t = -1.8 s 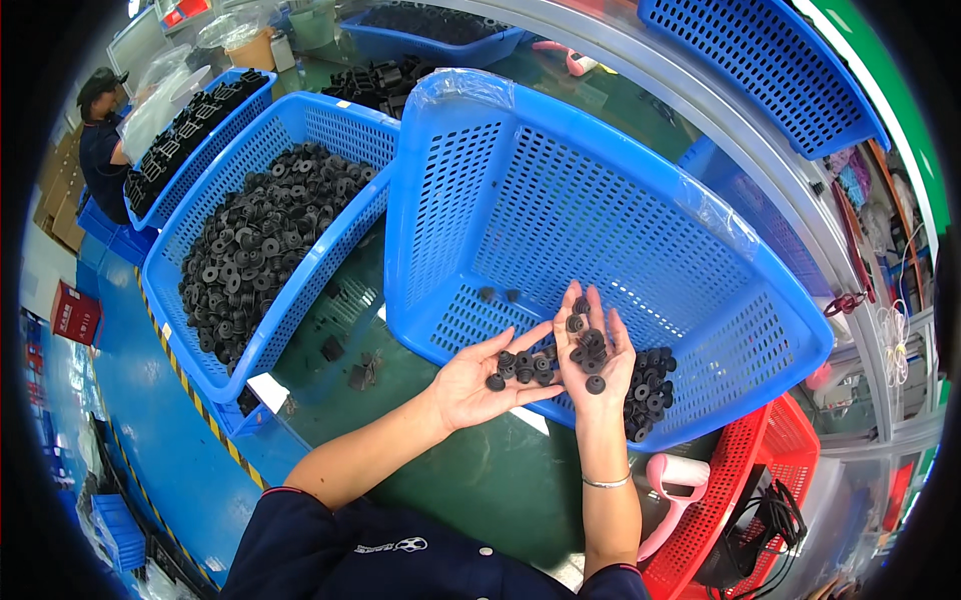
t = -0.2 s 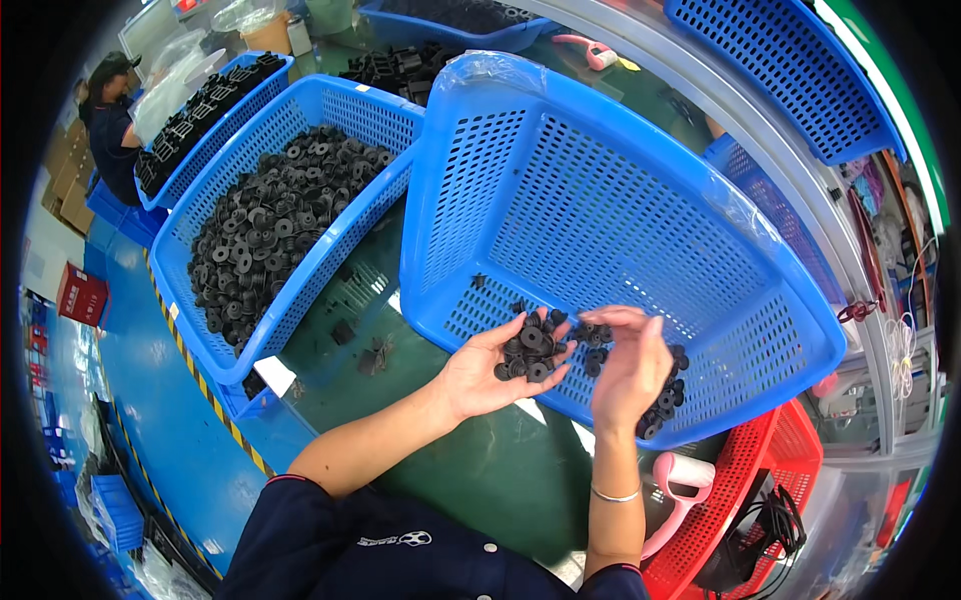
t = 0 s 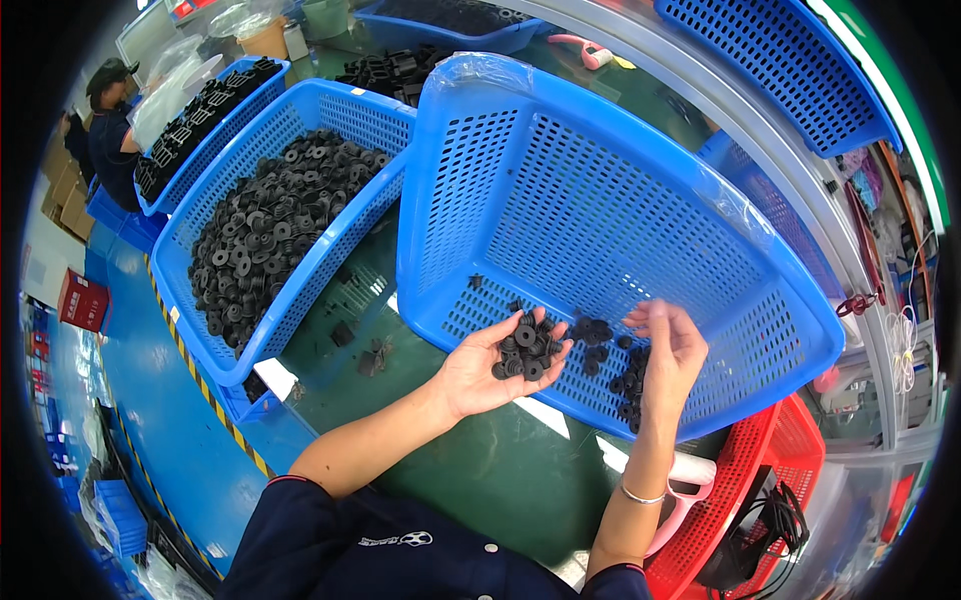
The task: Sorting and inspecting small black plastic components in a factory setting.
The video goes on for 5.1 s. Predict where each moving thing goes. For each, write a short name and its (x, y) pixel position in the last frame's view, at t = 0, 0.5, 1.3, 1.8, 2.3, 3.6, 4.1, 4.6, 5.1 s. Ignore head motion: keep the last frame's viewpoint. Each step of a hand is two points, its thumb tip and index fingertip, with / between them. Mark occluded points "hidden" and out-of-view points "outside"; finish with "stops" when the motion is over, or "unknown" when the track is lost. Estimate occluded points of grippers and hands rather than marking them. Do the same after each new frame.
handful of black plastic discs: (527, 346) (510, 331) (516, 339) (517, 340) (520, 340) (521, 340) (520, 341) (381, 309) hidden
left hand: (513, 313)/(537, 311) (497, 300)/(517, 296) (506, 308)/(533, 304) (507, 309)/(530, 308) (506, 308)/(527, 306) (503, 306)/(532, 302) (502, 305)/(525, 305) (343, 272)/(365, 274) (236, 212)/(243, 200)
right hand: (660, 301)/(640, 306) (583, 337)/(618, 324) (529, 357)/(538, 342) (546, 347)/(544, 344) (571, 333)/(561, 343) (591, 323)/(589, 333) (567, 356)/(570, 336) (600, 338)/(625, 325) (559, 326)/(592, 321)

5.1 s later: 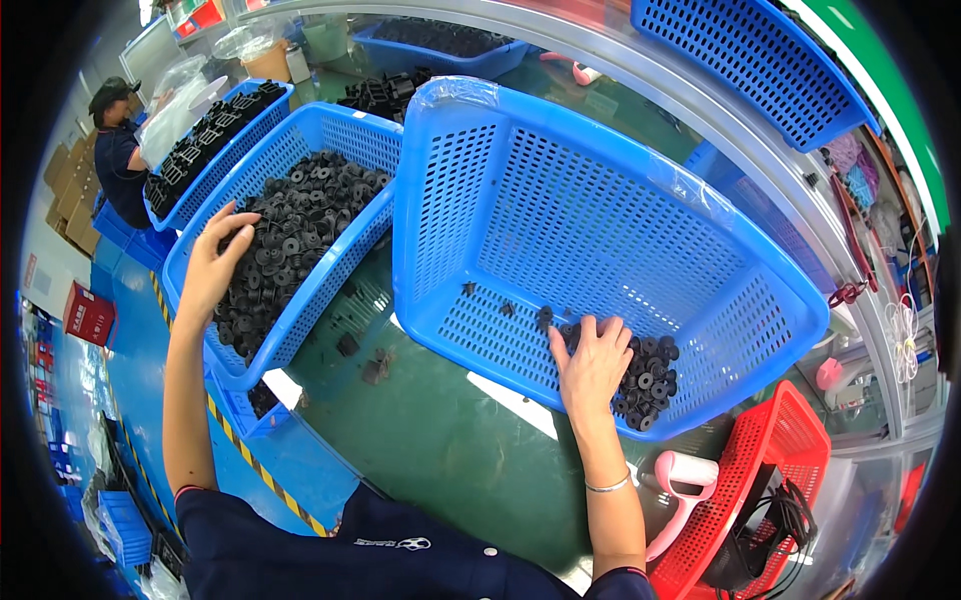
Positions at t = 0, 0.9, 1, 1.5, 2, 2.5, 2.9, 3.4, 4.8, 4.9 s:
handful of black plastic discs: (568, 333) (542, 327) (539, 328) (555, 335) (561, 337) (544, 354) (541, 374) (523, 350) stops
left hand: (247, 229)/(253, 218) (522, 330)/(521, 295) (534, 338)/(538, 304) (536, 348)/(543, 324) (543, 324)/(547, 318) (525, 321)/(560, 326) (530, 337)/(564, 338) (513, 322)/(539, 321) (511, 316)/(550, 307) (511, 315)/(549, 306)
right hand: (557, 334)/(588, 328) (533, 343)/(562, 317) (533, 344)/(556, 318) (554, 345)/(569, 325) (559, 344)/(570, 328) (627, 320)/(609, 315) (545, 342)/(545, 362) (535, 356)/(552, 367) (604, 338)/(611, 337) (610, 339)/(617, 337)

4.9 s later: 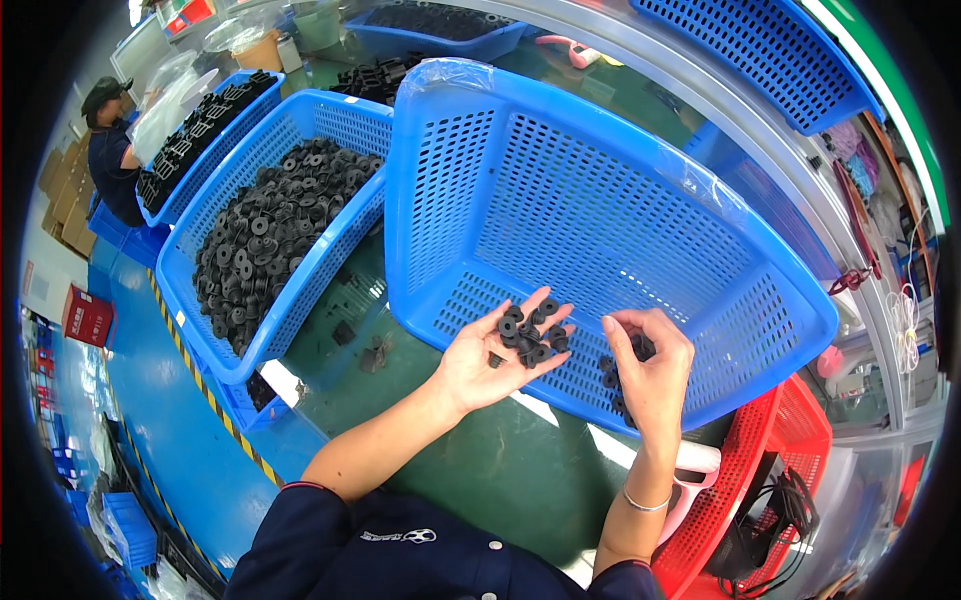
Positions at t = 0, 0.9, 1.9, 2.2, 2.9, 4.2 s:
handful of black plastic discs: (530, 334) (526, 330) (519, 326) (529, 340) (535, 351) (554, 366)
left hand: (509, 299)/(548, 290) (506, 304)/(537, 295) (501, 301)/(529, 289) (512, 313)/(543, 307) (518, 322)/(549, 316) (532, 331)/(572, 333)
right hand: (612, 323)/(619, 321) (584, 354)/(632, 329) (561, 323)/(574, 323) (600, 293)/(596, 296) (632, 319)/(613, 291) (659, 316)/(643, 299)

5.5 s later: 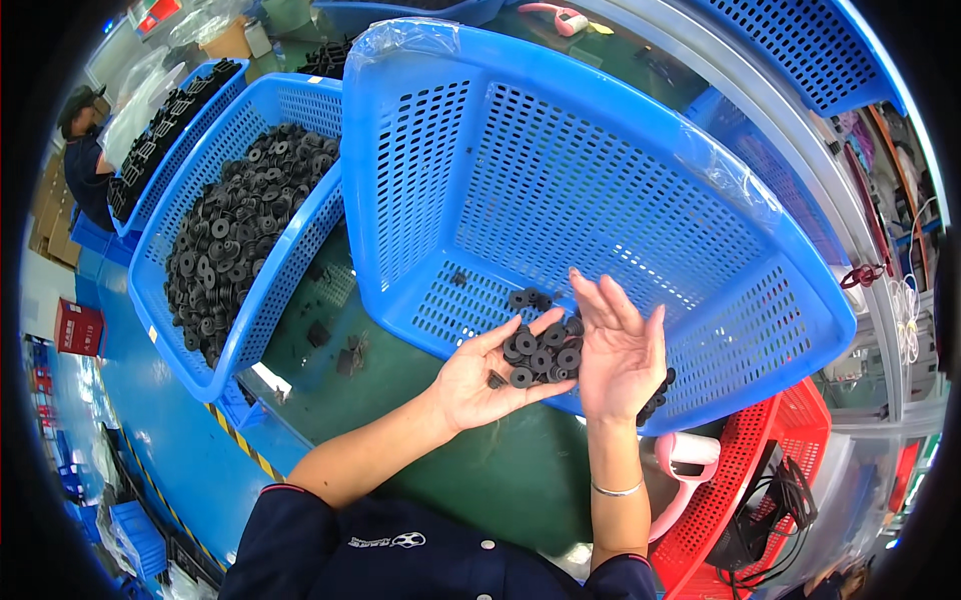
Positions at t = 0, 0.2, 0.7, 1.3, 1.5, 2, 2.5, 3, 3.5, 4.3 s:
handful of black plastic discs: (542, 354) (540, 355) (533, 350) (186, 231) hidden hidden hidden hidden hidden hidden
handful of black plastic discs: hidden hidden hidden (601, 350) (601, 350) (601, 350) (601, 350) (587, 345) (600, 335) (653, 346)
left hand: (516, 316)/(559, 311) (515, 315)/(557, 309) (504, 304)/(547, 296) (167, 206)/(186, 180) (210, 211)/(199, 172) (428, 517)/(445, 482) (424, 529)/(441, 516) (477, 316)/(473, 280) (542, 321)/(538, 291) (546, 287)/(568, 286)
right hand: (667, 312)/(604, 276) (678, 315)/(613, 271) (718, 320)/(664, 272) (596, 381)/(652, 344) (573, 375)/(642, 331) (584, 351)/(620, 318) (582, 345)/(614, 320) (587, 341)/(601, 320) (589, 300)/(591, 290) (662, 312)/(640, 269)

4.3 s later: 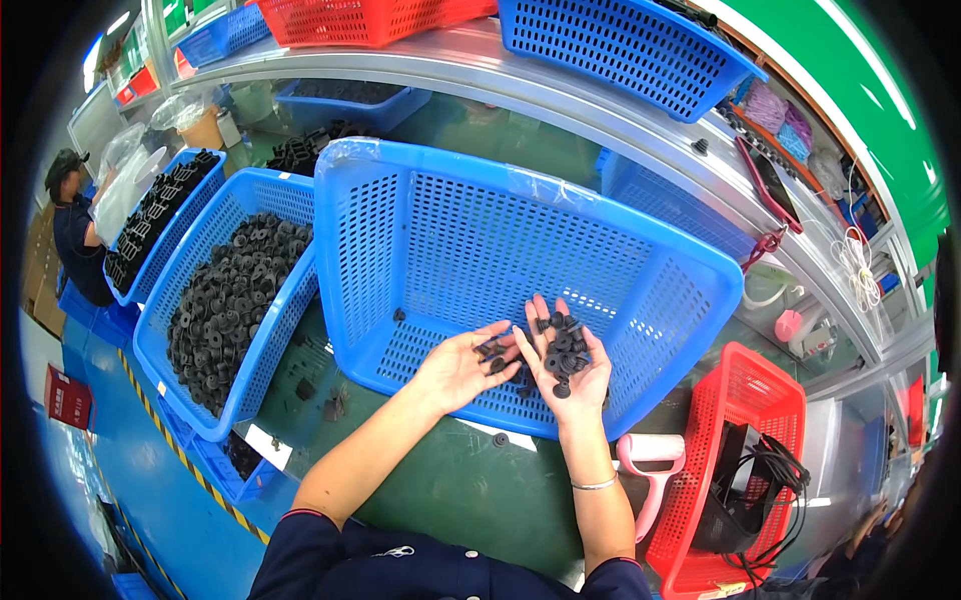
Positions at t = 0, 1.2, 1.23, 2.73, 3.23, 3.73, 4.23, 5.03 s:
handful of black plastic discs: (565, 351) (511, 368) (511, 368) (506, 371) (509, 373) (511, 372) (515, 373) (495, 384)
left hand: (483, 328)/(504, 325) (497, 343)/(534, 336) (496, 344)/(534, 336) (512, 353)/(535, 356) (517, 357)/(534, 368) (517, 354)/(534, 367) (504, 354)/(524, 368) (476, 339)/(492, 340)
right hand: (586, 330)/(561, 299) (553, 343)/(550, 328) (550, 344)/(549, 329) (533, 364)/(536, 356) (540, 368)/(540, 359) (559, 351)/(559, 353) (533, 367)/(534, 363) (503, 371)/(519, 352)

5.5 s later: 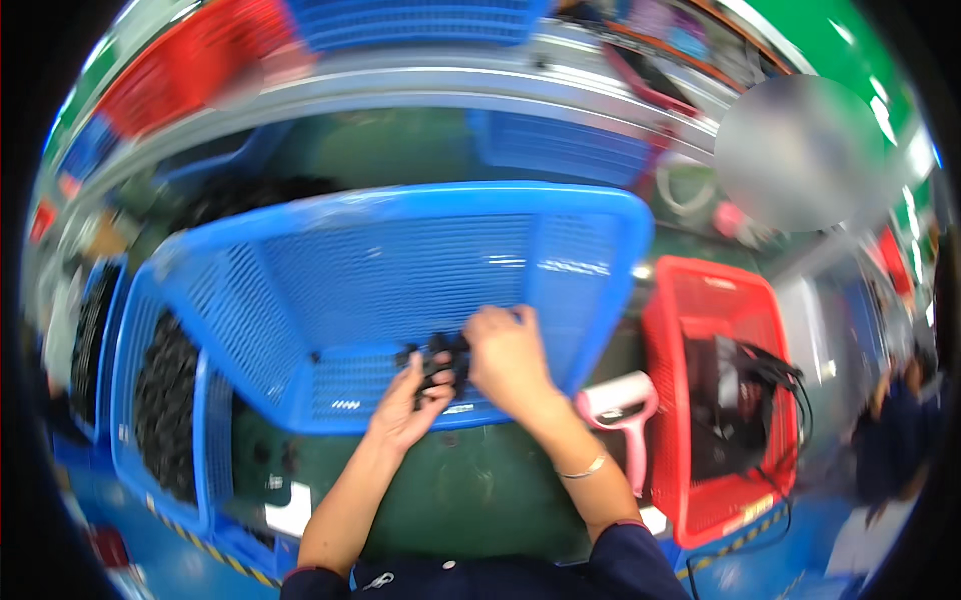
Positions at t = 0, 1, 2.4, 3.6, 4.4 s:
handful of black plastic discs: (429, 375) (414, 386) (403, 394) (407, 392) (410, 402)
small black plastic disc: hidden (455, 328) (435, 370) (420, 380) (433, 359)
left hand: (410, 350)/(441, 357) (404, 360)/(420, 331) (426, 379)/(429, 373) (390, 359)/(420, 357) (401, 358)/(437, 382)
right hand: (476, 343)/(476, 340) (459, 344)/(445, 311) (457, 318)/(414, 332) (421, 389)/(421, 373) (423, 367)/(418, 354)

